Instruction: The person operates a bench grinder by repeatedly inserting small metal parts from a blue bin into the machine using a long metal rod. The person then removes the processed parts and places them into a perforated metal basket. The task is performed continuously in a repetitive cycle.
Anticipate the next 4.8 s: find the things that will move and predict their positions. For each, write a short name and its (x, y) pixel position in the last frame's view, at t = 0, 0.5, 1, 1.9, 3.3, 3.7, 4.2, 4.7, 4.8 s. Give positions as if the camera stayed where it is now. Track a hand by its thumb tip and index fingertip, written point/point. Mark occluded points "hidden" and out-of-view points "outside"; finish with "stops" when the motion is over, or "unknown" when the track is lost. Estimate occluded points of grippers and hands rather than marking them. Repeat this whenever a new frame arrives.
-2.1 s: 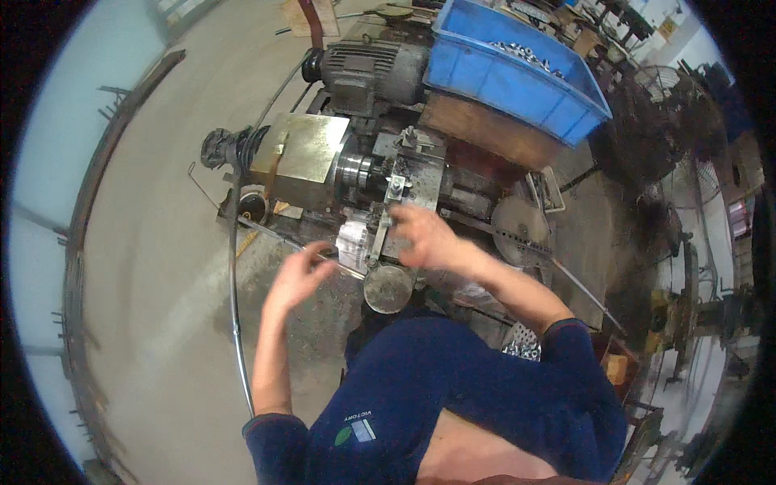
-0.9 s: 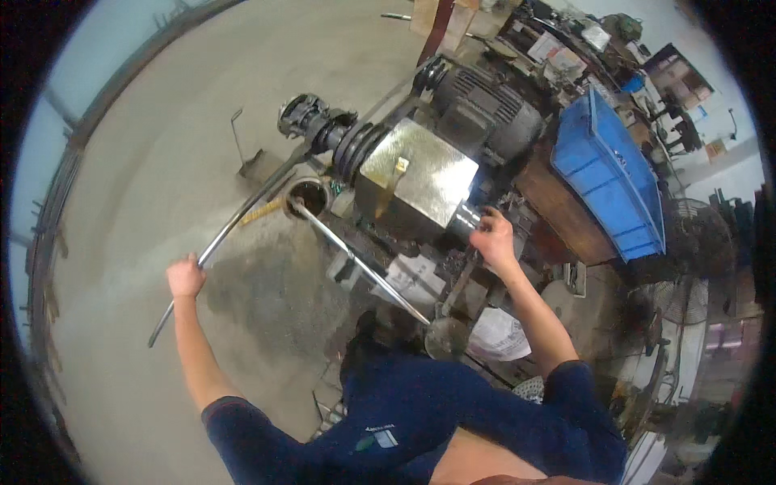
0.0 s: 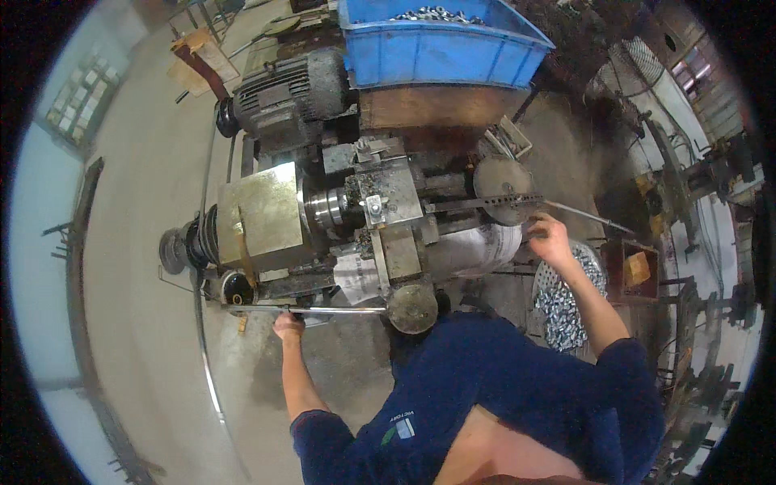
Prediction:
long curved steel clamping lever: (204, 352) (204, 352) (204, 352) (204, 352) (204, 352) (204, 352) (232, 365) (251, 358) (247, 353)
short steel cross-slide lever with round hub: (313, 309) (296, 310) (297, 312) (296, 314) (305, 311) stops
steel feed lever with large disc: (594, 218) (584, 215) (578, 230) (567, 250) (590, 217) stops
steel tool carriage: (390, 196) (371, 202) (363, 204) (362, 207) (386, 199) stops
small shiny metal part: (353, 204) (353, 204) (353, 204) (353, 204) (353, 204) (353, 204) (338, 204) (355, 169) (363, 135)
left hand: (300, 320)/(293, 316) (283, 333)/(279, 332) (278, 299)/(284, 306) (278, 304)/(277, 311) (313, 316)/(302, 316) (301, 339)/(303, 340) (261, 415)/(257, 422) (286, 396)/(278, 402) (282, 389)/(277, 395)
right hand: (534, 240)/(531, 231) (570, 217)/(573, 203) (563, 230)/(567, 224) (557, 252)/(564, 249) (538, 276)/(538, 268) (440, 208)/(430, 190) (349, 221)/(346, 209) (373, 196)/(368, 187) (381, 164)/(368, 149)

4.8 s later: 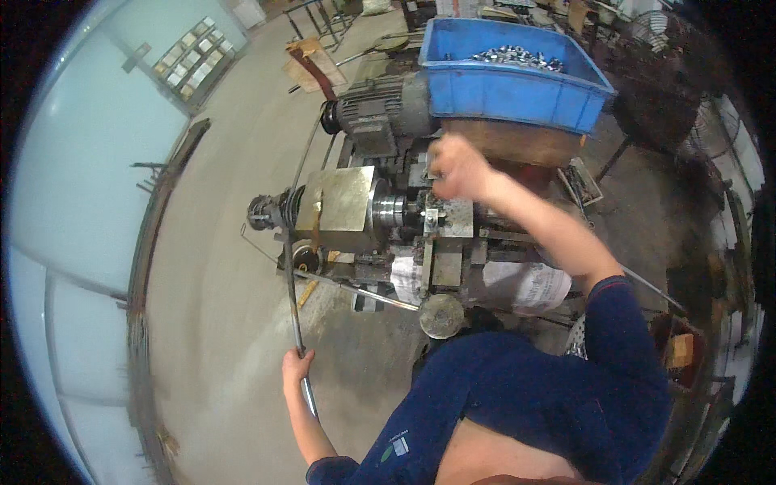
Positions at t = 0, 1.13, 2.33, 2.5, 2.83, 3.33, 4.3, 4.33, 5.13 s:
long curved steel clamping lever: (293, 309) (284, 285) (295, 291) (294, 293) (299, 311) (298, 307) (260, 320) stops
small shiny metal part: hidden (603, 332) (530, 249) (459, 232) (415, 209) (407, 205) hidden hidden (418, 213)
left hand: (310, 351)/(304, 355) (294, 319)/(292, 318) (308, 323)/(306, 324) (308, 328)/(304, 331) (318, 364)/(308, 366) (313, 357)/(307, 359) (274, 318)/(268, 316) (285, 319)/(278, 317) (333, 297)/(329, 295)
right hand: (443, 181)/(436, 167) (597, 336)/(598, 339) (536, 259)/(536, 258) (479, 243)/(468, 239) (423, 216)/(423, 212) (411, 214)/(414, 210) (473, 223)/(471, 216) (483, 226)/(481, 218) (624, 282)/(631, 267)

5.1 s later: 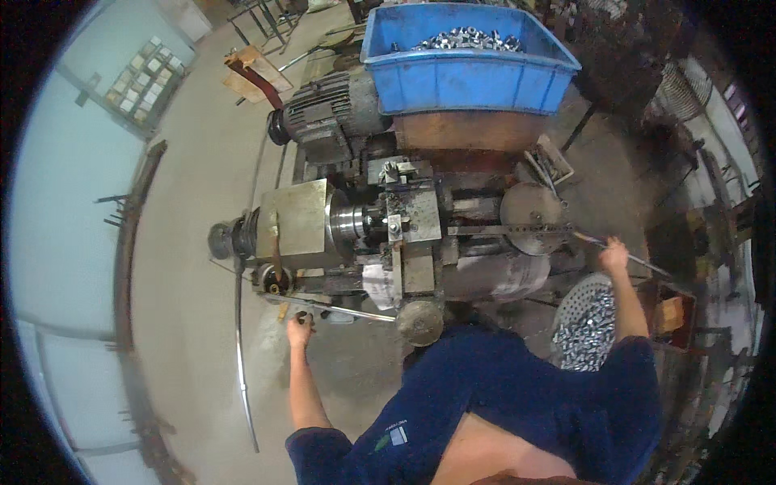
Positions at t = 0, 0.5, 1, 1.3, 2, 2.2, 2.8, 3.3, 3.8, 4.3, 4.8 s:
long curved steel clamping lever: (239, 352) (239, 352) (239, 352) (239, 352) (239, 352) (239, 352) (239, 352) (253, 343) (273, 326) (272, 328) (257, 330)
steel feed lever with large disc: (624, 253) (605, 289) (586, 321) (600, 301) (626, 253) stops
steel tool carriage: (415, 216) (398, 221) (396, 218) (390, 220) (414, 216) (416, 215) (422, 212) (412, 213) stops
small shiny metal part: (380, 223) (380, 223) (380, 223) (380, 223) (380, 223) (380, 223) (380, 223) (380, 223) (367, 220) (415, 91) hidden
left hand: (310, 314)/(306, 312) (301, 294)/(308, 301) (302, 296)/(308, 301) (311, 297)/(315, 309) (323, 321)/(320, 323) (332, 313)/(325, 310) (345, 314)/(338, 316) (252, 338)/(249, 332) (297, 385)/(297, 398) (290, 354)/(288, 355) (277, 340)/(275, 341)
right hand: (603, 254)/(609, 238) (589, 284)/(595, 280) (569, 305)/(576, 303) (579, 292)/(589, 284) (551, 309)/(556, 294) (559, 311)/(562, 302) (562, 292)/(564, 281) (401, 227)/(392, 213) (377, 237)/(375, 226) (425, 122)/(412, 103) (610, 177)/(613, 148)

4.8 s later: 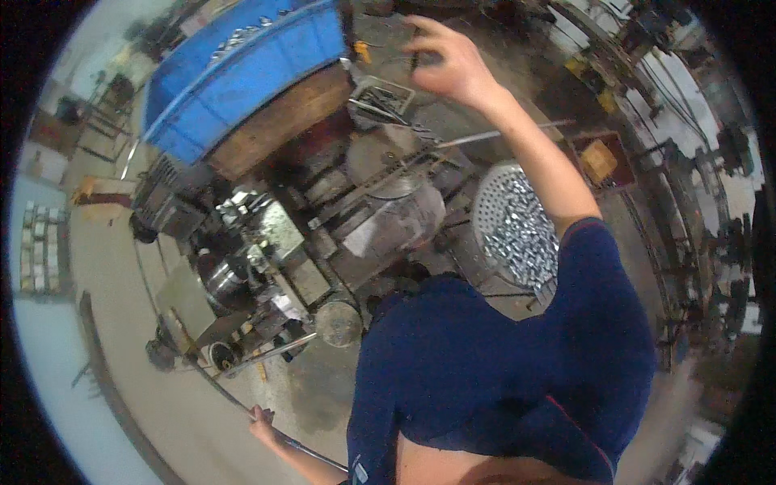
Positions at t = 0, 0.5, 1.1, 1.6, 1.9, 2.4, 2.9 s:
long curved steel clamping lever: (242, 406) (236, 408) (247, 410) (232, 397) (230, 394) (251, 409) (249, 410)
small shiny metal part: hidden (508, 196) (498, 217) (473, 165) (328, 218) (241, 254) (237, 254)
left hand: (256, 406)/(257, 407) (254, 409)/(256, 409) (258, 408)/(260, 412) (260, 407)/(264, 409) (261, 405)/(264, 407) (304, 427)/(303, 434) (298, 427)/(297, 433)
right hand: (420, 75)/(407, 45) (509, 213)/(511, 205) (498, 215)/(503, 207) (488, 177)/(472, 177) (349, 223)/(336, 226) (254, 259)/(253, 251) (239, 257)/(240, 253)

